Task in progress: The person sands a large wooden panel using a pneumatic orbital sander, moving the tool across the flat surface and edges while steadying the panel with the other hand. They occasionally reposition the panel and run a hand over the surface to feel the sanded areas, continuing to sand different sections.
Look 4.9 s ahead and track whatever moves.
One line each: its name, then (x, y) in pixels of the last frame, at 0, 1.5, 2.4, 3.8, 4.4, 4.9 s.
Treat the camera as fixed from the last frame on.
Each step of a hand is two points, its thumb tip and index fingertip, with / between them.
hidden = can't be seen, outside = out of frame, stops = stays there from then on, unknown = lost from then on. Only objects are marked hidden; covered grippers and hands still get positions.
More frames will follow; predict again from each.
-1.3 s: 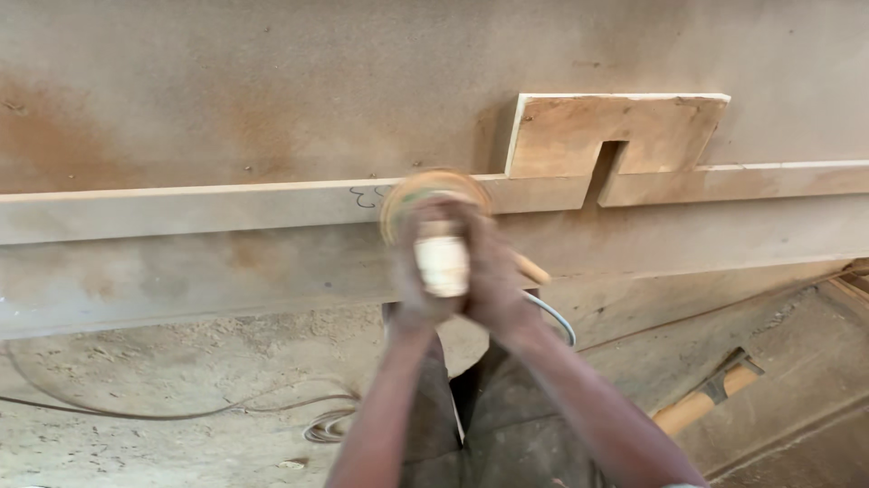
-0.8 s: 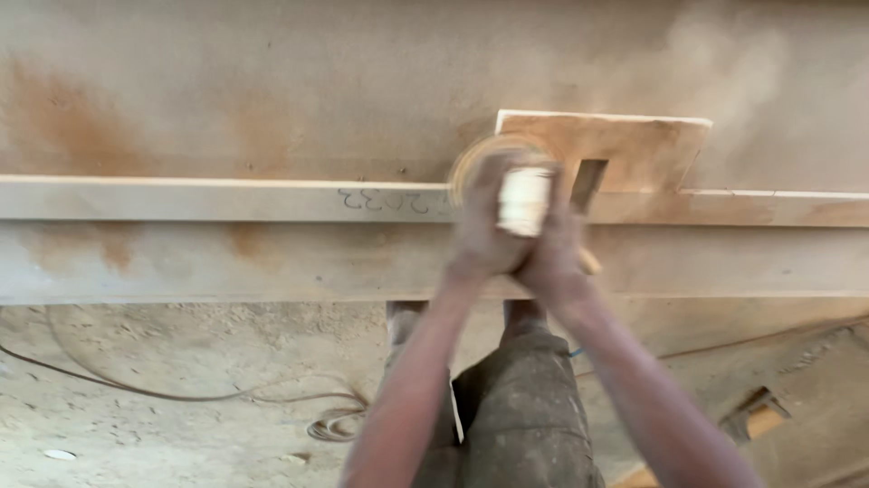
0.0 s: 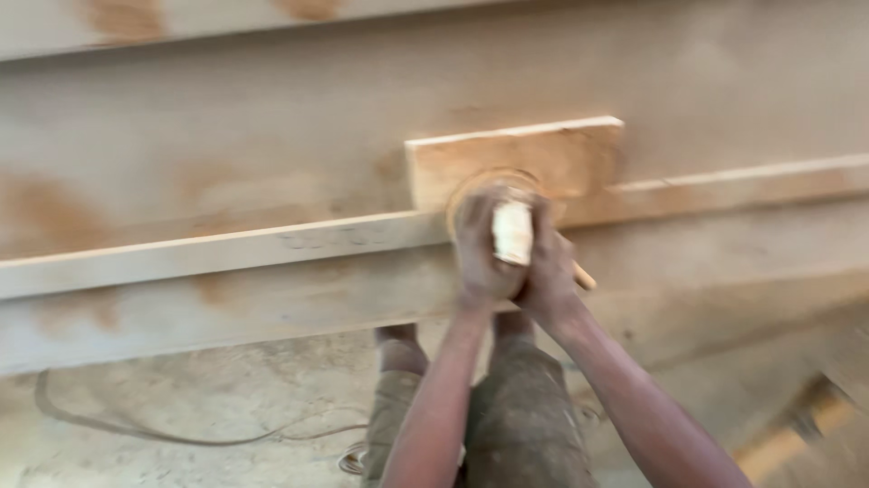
pneumatic orbital sander with blue hose: (497, 210) (522, 139) (536, 126) (479, 147) (483, 148) (470, 192)
left hand: (511, 222)/(508, 199) (495, 144)/(496, 128) (589, 146)/(562, 113) (487, 114)/(484, 89) (524, 84)/(517, 75) (466, 200)/(467, 180)
right hand: (493, 259)/(515, 201) (497, 178)/(503, 123) (504, 178)/(526, 128) (471, 176)/(484, 135) (530, 107)/(490, 116) (468, 243)/(472, 187)

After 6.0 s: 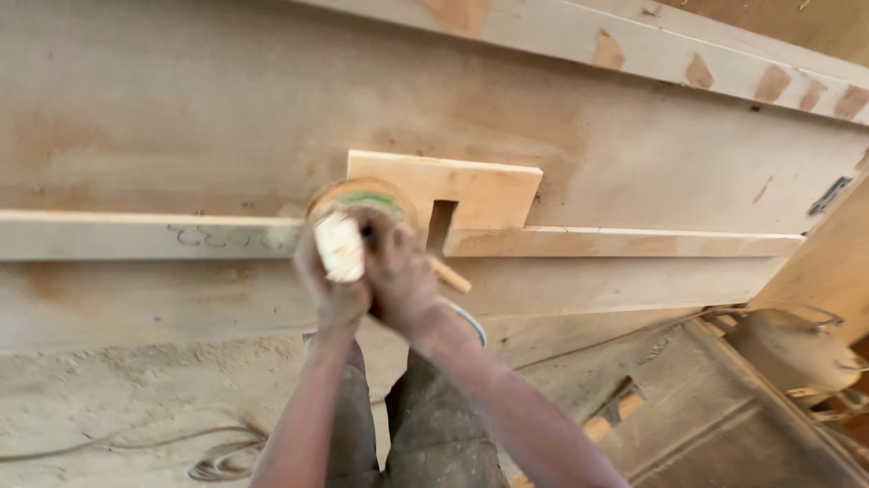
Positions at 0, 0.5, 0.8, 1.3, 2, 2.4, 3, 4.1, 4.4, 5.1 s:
pneumatic orbital sander with blue hose: (363, 224) (442, 187) (565, 168) (625, 108) (624, 91) (539, 69) (491, 46) (356, 113) (328, 168) (371, 141)
left hand: (352, 230)/(348, 207) (402, 213)/(385, 184) (423, 290)/(413, 262) (403, 299)/(393, 277) (403, 295)/(390, 273) (400, 289)/(385, 269) (409, 290)/(393, 269) (366, 294)/(369, 273) (353, 284)/(358, 268) (372, 284)/(378, 284)
right hand: (368, 261)/(360, 214) (439, 214)/(465, 166) (542, 152)/(563, 129) (574, 91)/(604, 64) (577, 68)/(597, 67) (494, 38)/(512, 37) (442, 15)/(469, 10) (331, 133)/(340, 55) (307, 192)/(310, 128) (366, 154)/(346, 83)

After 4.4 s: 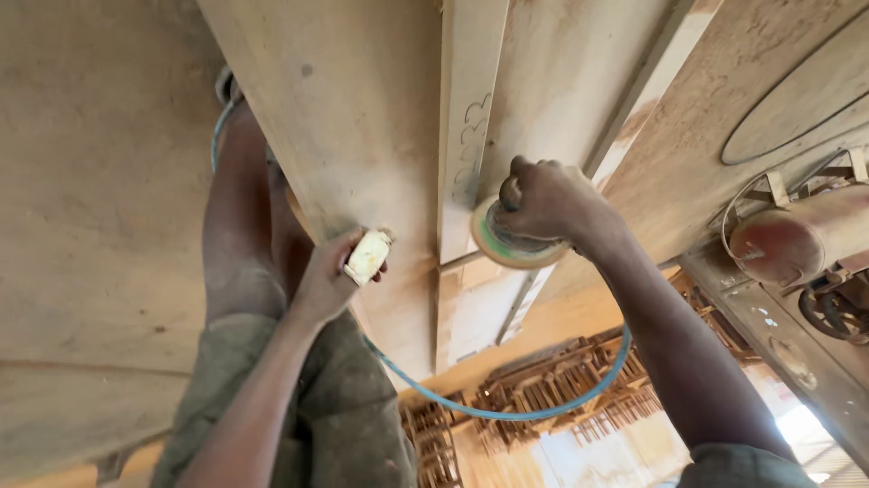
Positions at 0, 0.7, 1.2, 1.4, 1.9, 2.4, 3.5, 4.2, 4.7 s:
pneumatic orbital sander with blue hose: (519, 228) (516, 226) (471, 241) (451, 244) (484, 251) (424, 281) (448, 307) (457, 293) (467, 276)
left hand: (379, 255)/(388, 246) (388, 267)/(390, 271) (377, 274)/(380, 264) (445, 301)/(453, 257) (492, 294)/(506, 279) (435, 314)/(447, 301) (453, 252)/(479, 220) (474, 247)/(502, 233) (478, 302)/(482, 285)
right hand: (494, 217)/(512, 186) (508, 227)/(541, 198) (459, 240)/(492, 237) (420, 247)/(450, 237) (443, 251)/(461, 241) (387, 281)/(403, 264) (456, 311)/(459, 301) (453, 292)/(466, 298) (431, 271)/(458, 262)

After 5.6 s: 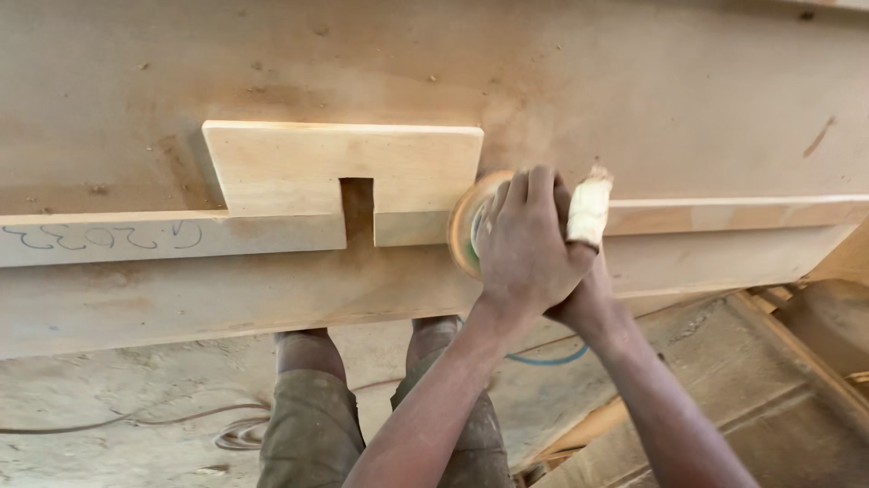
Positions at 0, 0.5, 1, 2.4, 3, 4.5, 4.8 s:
pneumatic orbital sander with blue hose: (492, 228) (483, 105) (419, 196) (407, 123) (221, 223) (422, 239) (424, 238)
left hand: (578, 220)/(557, 188) (590, 119)/(581, 64) (486, 235)/(479, 190) (474, 132)/(463, 104) (165, 264)/(180, 230) (432, 442)/(423, 395) (424, 443)/(418, 401)
right hand: (507, 257)/(534, 188) (546, 157)/(546, 106) (442, 256)/(415, 229) (414, 190)/(437, 133) (213, 276)/(183, 224) (442, 222)/(428, 204) (443, 220)/(431, 204)

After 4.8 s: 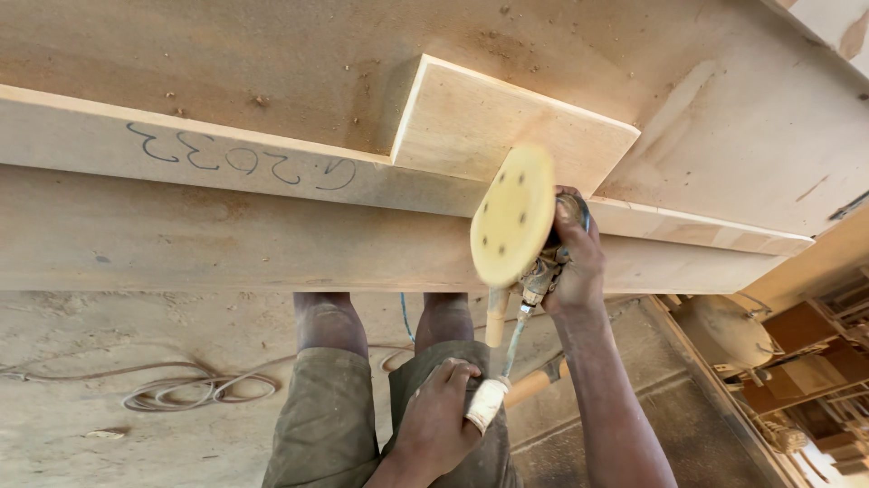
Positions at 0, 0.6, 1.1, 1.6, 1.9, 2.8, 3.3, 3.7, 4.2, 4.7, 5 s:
pneumatic orbital sander with blue hose: (531, 224) (492, 234) (419, 274) (435, 248) (420, 234) (446, 232) (407, 220) (368, 158) (576, 142) (554, 124) (407, 110)
left hand: (480, 411)/(474, 373) (429, 378)/(430, 350) (430, 317)/(404, 279) (318, 359)/(346, 286) (304, 335)/(327, 284) (373, 288)/(377, 258) (354, 284)/(317, 232) (427, 206)/(407, 155) (644, 217)/(690, 168) (597, 204)/(641, 153) (419, 143)/(431, 106)
right hand: (561, 211)/(542, 193) (502, 235)/(513, 214) (371, 393)/(396, 310) (351, 388)/(437, 270) (363, 369)/(441, 257) (409, 360)/(474, 255) (361, 280)/(396, 211) (291, 207)/(299, 175) (587, 204)/(568, 171) (572, 178)/(549, 142) (342, 170)/(394, 112)

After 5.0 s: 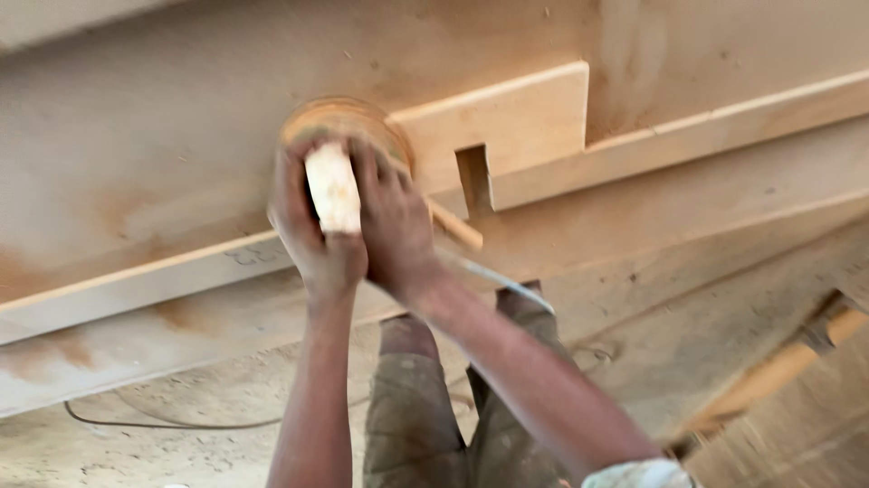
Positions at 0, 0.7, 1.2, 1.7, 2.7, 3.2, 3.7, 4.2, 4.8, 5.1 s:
pneumatic orbital sander with blue hose: (348, 149) (392, 162) (403, 158) (538, 101) (586, 169) (726, 137) (494, 211) (600, 169) (815, 117) outside
left hand: (342, 173)/(340, 142) (393, 200)/(387, 163) (402, 189)/(393, 153) (559, 128)/(551, 101) (631, 196)/(615, 168) (830, 162)/(828, 110) (510, 234)/(499, 215) (654, 185)/(610, 171) outside outside
right hand: (344, 211)/(354, 152) (367, 219)/(377, 170) (372, 208)/(382, 155) (485, 150)/(540, 104) (547, 228)/(575, 180) (732, 178)/(749, 136) (484, 264)/(485, 222) (588, 229)/(582, 184) (796, 197)/(865, 125) outside

